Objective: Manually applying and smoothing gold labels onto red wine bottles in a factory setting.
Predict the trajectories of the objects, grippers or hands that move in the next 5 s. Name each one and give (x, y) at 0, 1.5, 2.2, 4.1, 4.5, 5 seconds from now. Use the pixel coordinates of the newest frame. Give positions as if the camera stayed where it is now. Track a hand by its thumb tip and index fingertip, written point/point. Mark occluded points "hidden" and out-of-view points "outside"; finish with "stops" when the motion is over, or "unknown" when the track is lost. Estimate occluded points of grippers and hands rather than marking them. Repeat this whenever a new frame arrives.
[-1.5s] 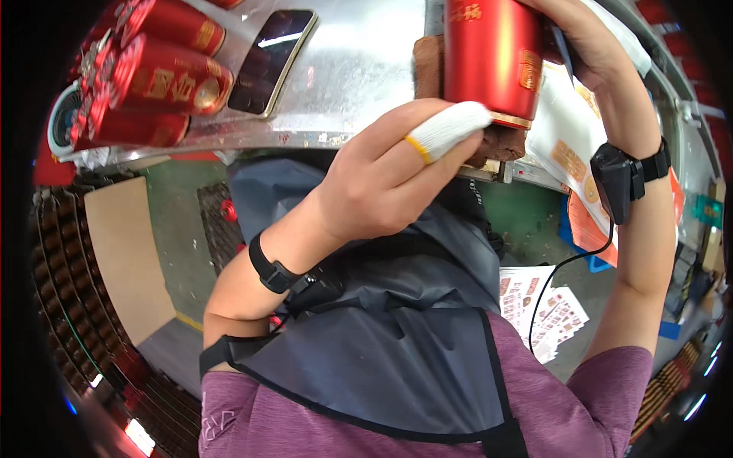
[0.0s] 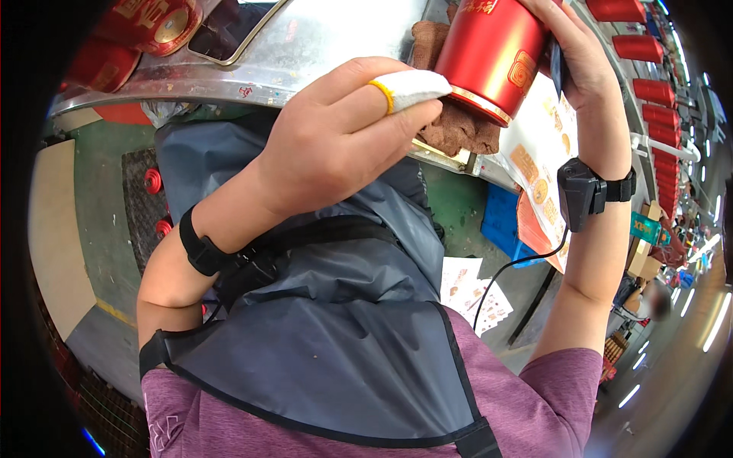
red bottle with gold labels: (495, 48) (500, 53) (495, 44) (519, 75) stops
dark blue rubber squeegee: (557, 66) (576, 119) (539, 104) (519, 251) (512, 248) (505, 250)
left hand: (396, 117)/(435, 104) (407, 108)/(447, 91) (435, 130)/(482, 128) (472, 95)/(497, 58) (478, 97)/(502, 61) (480, 96)/(500, 61)
right hand: outside (593, 56)/(553, 43) (515, 16)/(505, 0) (602, 246)/(527, 246) (582, 224)/(516, 237) (555, 224)/(513, 233)

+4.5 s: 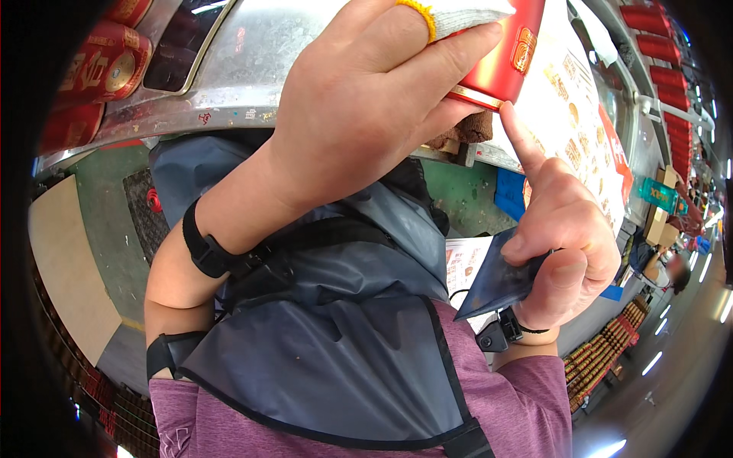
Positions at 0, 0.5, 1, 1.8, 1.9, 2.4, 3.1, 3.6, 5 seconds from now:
red bottle with gold labels: (504, 41) (507, 40) (505, 42) (500, 42) (499, 42) (500, 40) (500, 37) (499, 40) (482, 11)
dark blue rubber squeegee: (499, 278) (490, 281) (514, 267) (535, 256) (536, 251) (535, 252) (536, 246) (563, 228) (540, 129)
left hand: (460, 76)/(480, 30) (462, 74)/(478, 29) (449, 73)/(476, 31) (439, 73)/(473, 23) (438, 72)/(477, 23) (426, 73)/(468, 21) (438, 73)/(472, 20) (430, 72)/(468, 21) (439, 118)/(482, 101)
right hand: (585, 266)/(510, 252) (548, 265)/(507, 247) (587, 220)/(526, 236) (629, 193)/(551, 226) (628, 173)/(562, 218) (623, 193)/(555, 227) (608, 191)/(549, 219) (646, 154)/(574, 193) (536, 117)/(549, 73)

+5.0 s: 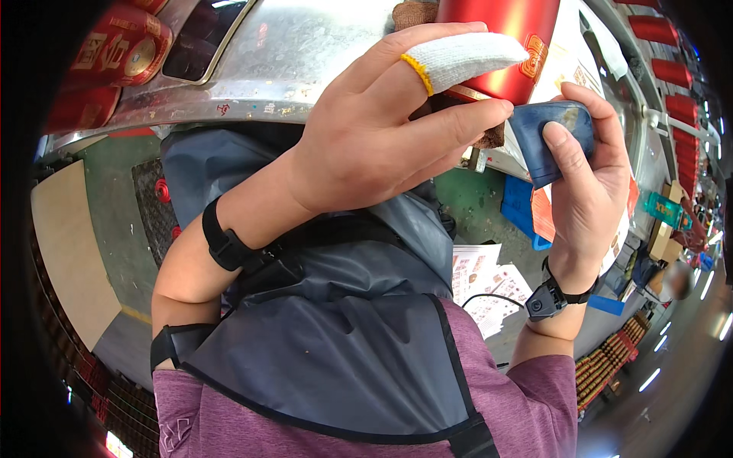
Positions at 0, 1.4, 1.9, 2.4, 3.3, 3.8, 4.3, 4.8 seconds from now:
dark blue rubber squeegee: (550, 137) (542, 139) (558, 108) (558, 114) (549, 110) (557, 107) (551, 109) (561, 106)
left hand: (453, 122)/(496, 107) (446, 126)/(493, 108) (413, 122)/(454, 115) (417, 126)/(483, 132) (412, 108)/(468, 114) (407, 107)/(464, 117) (407, 116)/(452, 111) (404, 123)/(438, 112)
right hand: (547, 125)/(560, 84) (544, 125)/(554, 86) (566, 21)/(525, 24) (506, 22)/(532, 41) (491, 4)/(532, 50) (486, 9)/(531, 33) (511, 11)/(494, 12) (520, 28)/(501, 26)

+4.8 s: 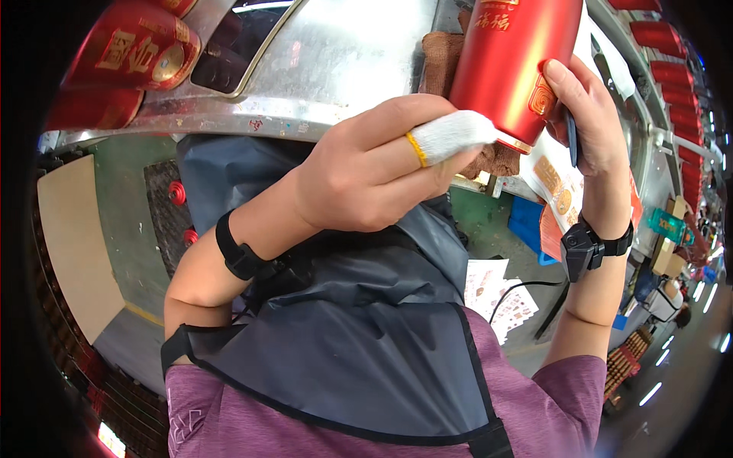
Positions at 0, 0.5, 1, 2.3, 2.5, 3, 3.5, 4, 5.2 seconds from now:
red bottle with gold labels: (515, 57) (511, 55) (501, 25) (512, 40) (507, 41) (530, 58) (508, 47) (509, 45) (525, 46)
dark blue rubber squeegee: (572, 137) (569, 137) (525, 127) (539, 79) (572, 86) (579, 90) (565, 74) (573, 74) (585, 75)
left hand: (430, 151)/(463, 145) (451, 166)/(475, 158) (421, 148)/(458, 143) (422, 153)/(468, 147) (423, 151)/(477, 148) (422, 144)/(464, 142) (412, 151)/(468, 152) (432, 156)/(481, 153) (440, 169)/(478, 164)
right hand: (539, 65)/(519, 57) (531, 59)/(516, 56) (493, 56)/(493, 37) (499, 1)/(496, 13) (545, 12)/(510, 36) (588, 24)/(550, 5) (533, 5)/(521, 18) (553, 4)/(528, 14) outside

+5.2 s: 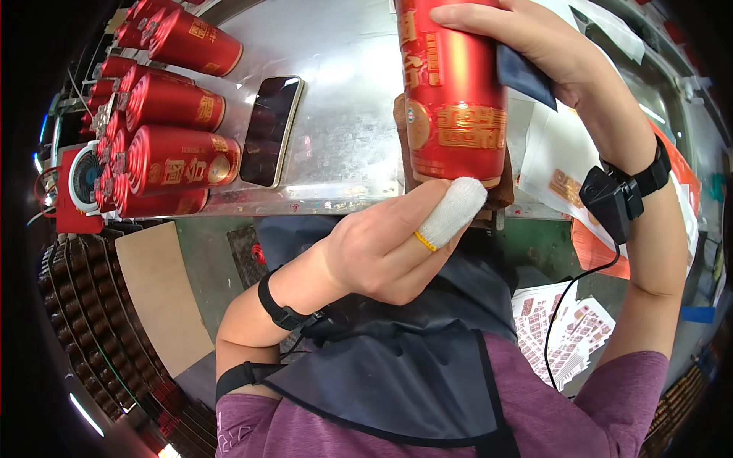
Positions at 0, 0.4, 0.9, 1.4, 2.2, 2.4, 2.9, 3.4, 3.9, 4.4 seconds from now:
dark blue rubber squeegee: (525, 76) (530, 59) (536, 65) (532, 61) (506, 58) (545, 53) (526, 59) (527, 53) (541, 58) (519, 59)
left hand: (435, 217)/(462, 205) (423, 209)/(459, 195) (427, 208)/(464, 194) (428, 202)/(465, 190) (419, 200)/(454, 188) (424, 202)/(459, 189) (416, 204)/(446, 192) (426, 204)/(456, 190) (434, 210)/(456, 198) (430, 204)/(466, 195)
right hand: (425, 33)/outside (466, 9)/(466, 30) (468, 16)/(459, 32) (466, 13)/(455, 30) (423, 7)/outside (466, 9)/(467, 20) (442, 31)/(454, 26) (437, 12)/(445, 34) outside (413, 20)/outside

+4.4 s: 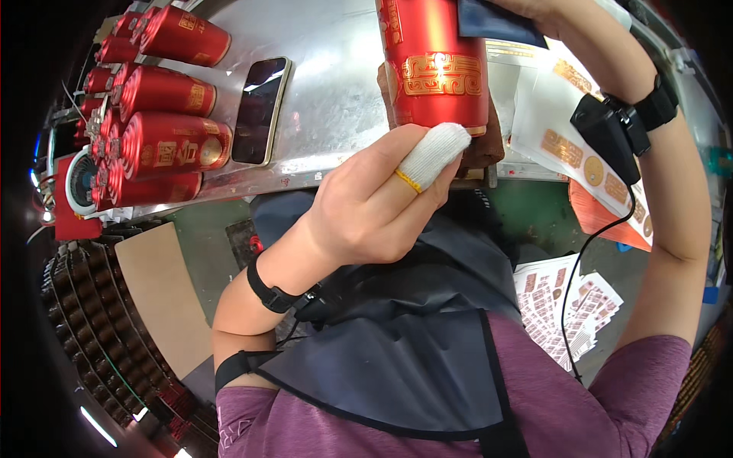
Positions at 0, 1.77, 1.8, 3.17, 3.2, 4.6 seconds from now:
red bottle with gold labels: (435, 48) (433, 52) (452, 49) (442, 48) (441, 49) (433, 52)
dark blue rubber squeegee: (497, 23) (482, 30) (504, 31) (515, 27) (512, 27) (483, 33)
left hand: (419, 167)/(453, 152) (405, 167)/(453, 151) (409, 168)/(456, 152) (398, 164)/(425, 155) (401, 163)/(428, 155) (382, 173)/(414, 157)
right hand: outside outside/(448, 19) outside/(453, 19) outside/(437, 0) outside/(437, 3) outside/(460, 0)

